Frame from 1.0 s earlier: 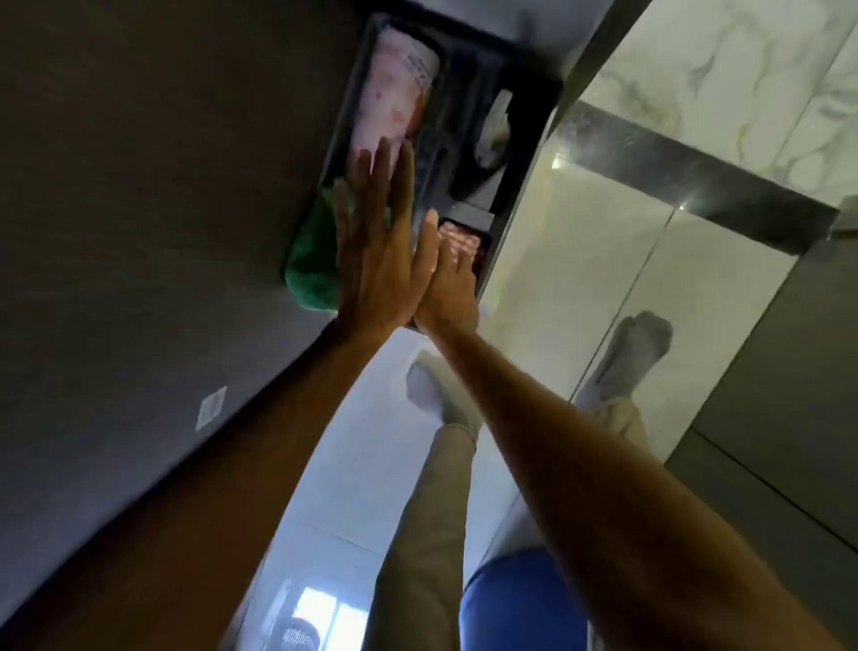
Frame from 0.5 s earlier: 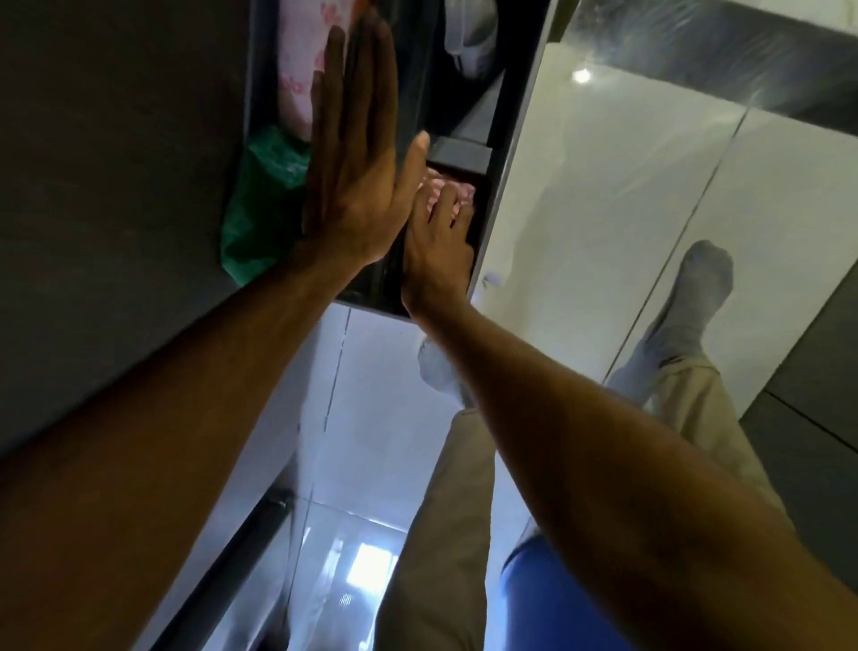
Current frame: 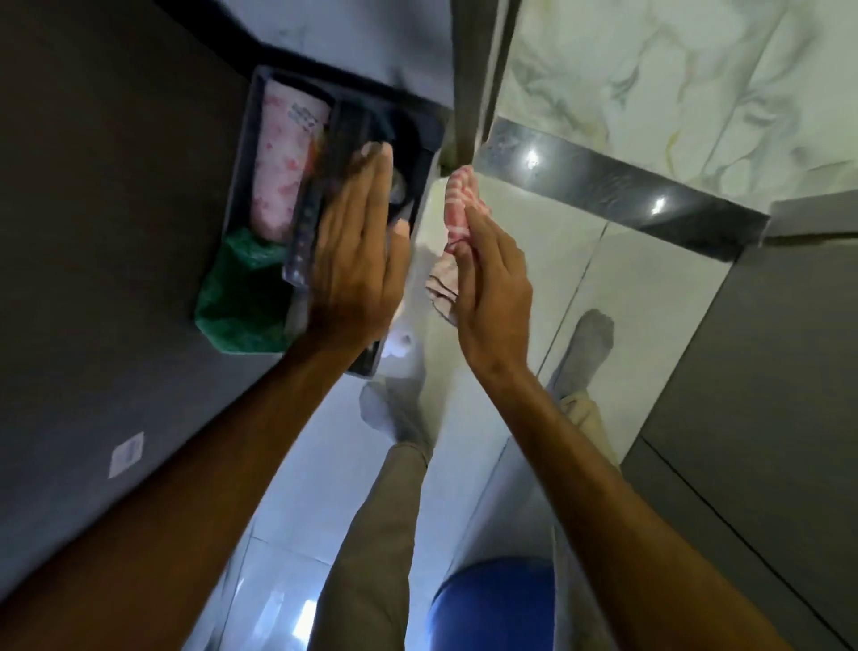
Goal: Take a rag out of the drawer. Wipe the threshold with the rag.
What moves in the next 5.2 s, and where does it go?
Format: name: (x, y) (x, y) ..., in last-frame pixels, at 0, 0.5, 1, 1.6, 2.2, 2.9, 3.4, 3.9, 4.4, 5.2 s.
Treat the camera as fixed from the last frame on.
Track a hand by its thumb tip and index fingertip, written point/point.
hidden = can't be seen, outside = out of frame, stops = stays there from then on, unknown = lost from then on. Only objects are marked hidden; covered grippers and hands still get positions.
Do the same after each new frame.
red and white checkered rag: (456, 239) (593, 190) (565, 190) (553, 150) (499, 150) (533, 176) (538, 197) (565, 206) (613, 217) (667, 223)
left hand: (386, 214)/(368, 168) (560, 224)/(538, 202) (510, 236)/(511, 210) (499, 229)/(483, 204) (491, 226)/(476, 202) (489, 229)/(477, 203) (501, 230)/(486, 202) (520, 237)/(510, 209) (553, 244)/(556, 213) (595, 253)/(603, 223)
right hand: (463, 250)/(478, 212) (592, 197)/(595, 178) (555, 206)/(563, 187) (532, 163)/(549, 131) (491, 174)/(495, 140) (519, 202)/(522, 169) (525, 220)/(529, 188) (549, 224)/(562, 194) (592, 232)/(609, 204) (650, 230)/(677, 210)

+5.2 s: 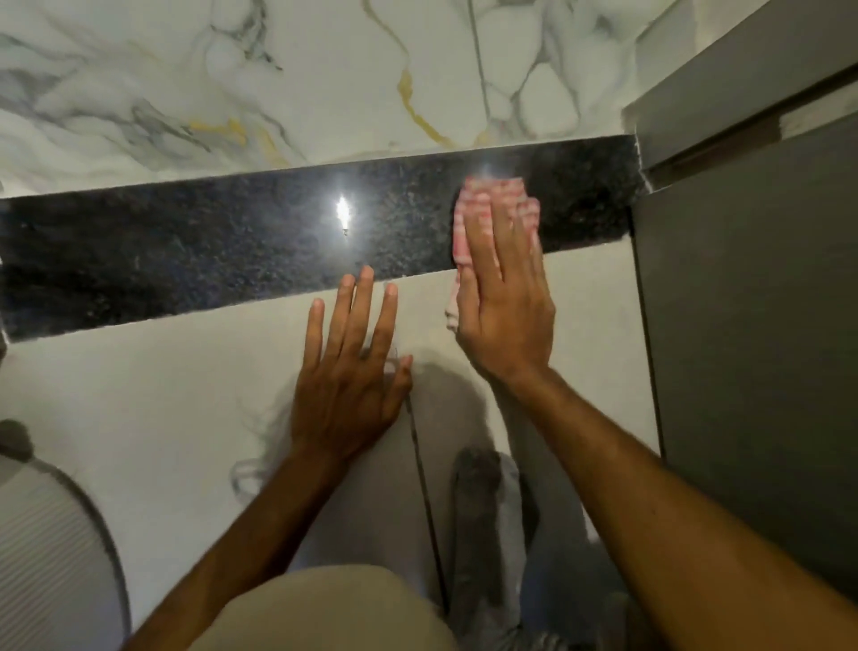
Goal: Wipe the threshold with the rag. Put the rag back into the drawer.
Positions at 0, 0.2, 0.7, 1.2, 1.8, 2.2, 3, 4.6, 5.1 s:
red and white checkered rag: (495, 226) (584, 238) (594, 230) (528, 246) (323, 195) (266, 265) (49, 303) hidden hidden
left hand: (404, 348)/(384, 284) (404, 351)/(382, 286) (397, 350)/(380, 285) (319, 397)/(288, 340) (230, 413)/(178, 363) (191, 424)/(151, 374) (158, 429)/(86, 395) unknown
right hand: (473, 253)/(496, 192) (546, 258)/(585, 214) (567, 241)/(613, 203) (486, 263)/(537, 221) (283, 222)/(323, 156) (251, 325)/(239, 251) (69, 361)/(16, 294) unknown

